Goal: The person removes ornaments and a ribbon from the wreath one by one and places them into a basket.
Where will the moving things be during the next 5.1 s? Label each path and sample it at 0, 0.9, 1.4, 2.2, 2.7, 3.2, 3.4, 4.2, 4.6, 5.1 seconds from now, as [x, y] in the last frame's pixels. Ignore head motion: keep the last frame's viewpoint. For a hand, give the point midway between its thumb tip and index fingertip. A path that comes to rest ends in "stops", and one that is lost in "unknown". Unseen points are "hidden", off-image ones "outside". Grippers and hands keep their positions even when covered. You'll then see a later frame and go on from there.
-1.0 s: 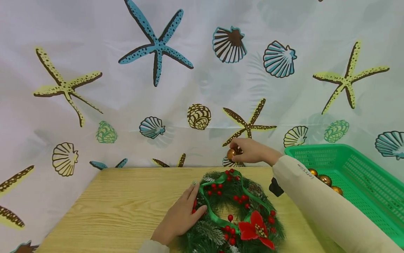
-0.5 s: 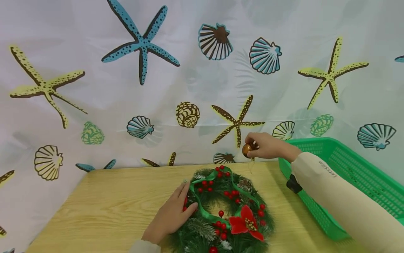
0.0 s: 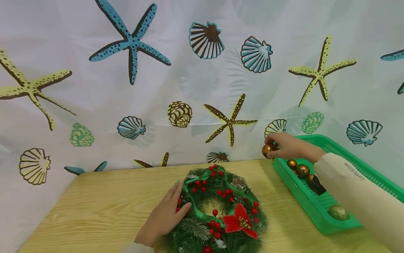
shiny bronze ball ornament: [267, 150] [303, 159] [309, 166] [308, 170] [316, 202] stops
right hand: [248, 148] [280, 157] [284, 163] [285, 166] [286, 167] [283, 166] [281, 164] [247, 154] [229, 155] [209, 159]

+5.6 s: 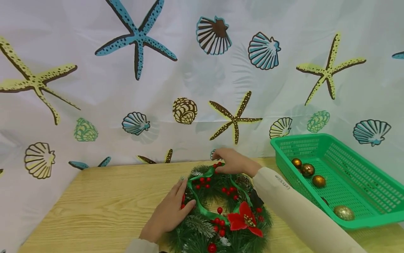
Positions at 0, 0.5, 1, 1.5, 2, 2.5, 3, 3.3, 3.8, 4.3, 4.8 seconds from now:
green satin ribbon: [209, 172] [209, 172] [209, 174] [208, 168] [212, 157] [230, 144] [256, 127] [269, 119] [308, 109] [336, 100] [333, 125]
right hand: [202, 161] [199, 167] [201, 167] [198, 161] [206, 150] [220, 138] [244, 125] [259, 120] [293, 109] [321, 102] unknown

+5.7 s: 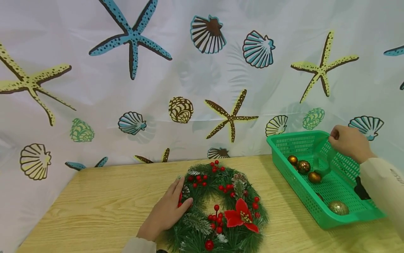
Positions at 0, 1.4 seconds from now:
green satin ribbon: [323, 160] [308, 177]
right hand: [307, 137] [281, 150]

